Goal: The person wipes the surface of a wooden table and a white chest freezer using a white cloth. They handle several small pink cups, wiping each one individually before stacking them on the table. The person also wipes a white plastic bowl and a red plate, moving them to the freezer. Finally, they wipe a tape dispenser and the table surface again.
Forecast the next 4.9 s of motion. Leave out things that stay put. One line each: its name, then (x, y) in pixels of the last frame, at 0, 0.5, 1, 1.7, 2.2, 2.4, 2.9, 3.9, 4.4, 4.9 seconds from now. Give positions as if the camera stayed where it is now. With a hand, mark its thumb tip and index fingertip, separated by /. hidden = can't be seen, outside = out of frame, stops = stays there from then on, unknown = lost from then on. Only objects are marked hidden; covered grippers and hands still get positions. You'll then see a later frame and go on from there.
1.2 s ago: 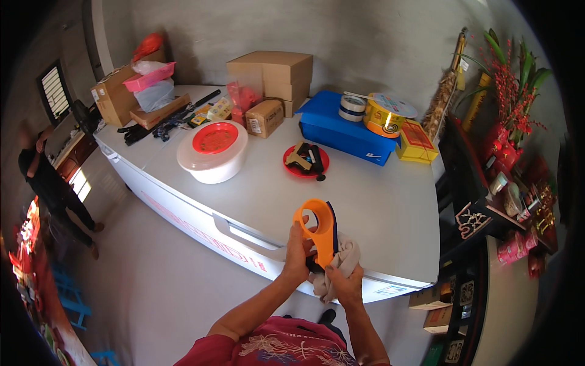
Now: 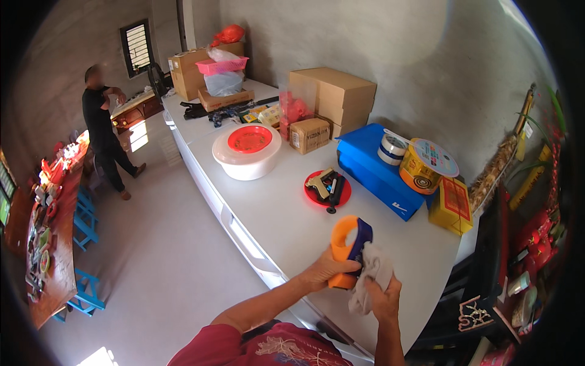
orange and blue tape dispenser: (349, 251) (254, 116) (253, 132) (248, 129) stops
white cloth: (371, 274) (362, 280) (335, 254) (390, 235) (399, 309) (332, 270) outside hidden hidden hidden
left hand: (357, 263)/(355, 238) (262, 131)/(244, 116) (258, 135)/(246, 119) (291, 207)/(296, 192) (308, 270)/(321, 254) (329, 283)/(342, 264) (365, 361)/(376, 358) outside unknown
right hand: (368, 279)/(374, 261) (361, 284)/(364, 276) (334, 273)/(344, 257) (384, 244)/(394, 237) (381, 314)/(394, 311) (324, 283)/(337, 276) outside unknown

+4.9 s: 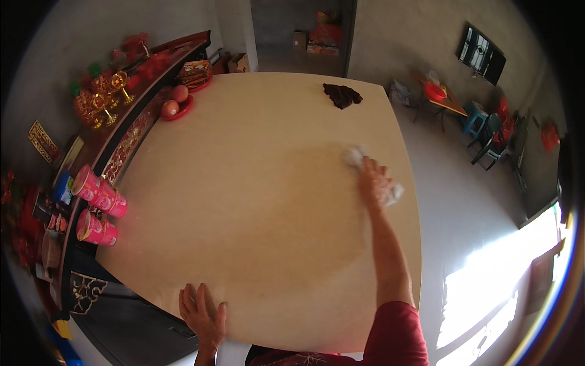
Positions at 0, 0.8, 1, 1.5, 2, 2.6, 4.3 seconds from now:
white cloth: (370, 172) (385, 184) (397, 204) (395, 299) (255, 333) outside (363, 323)
dark red rag: (350, 331) (350, 331) (350, 331) (350, 331) (350, 331) (350, 331) (404, 311)
left hand: (225, 306)/(203, 288) (219, 305)/(200, 287) (217, 303)/(200, 286) (229, 351)/(216, 343) outside outside (363, 335)/(360, 333)
right hand: (362, 174)/(366, 162) (378, 195)/(383, 178) (396, 216)/(401, 198) (388, 313)/(398, 294) (269, 346)/(260, 334) outside (406, 310)/(403, 304)

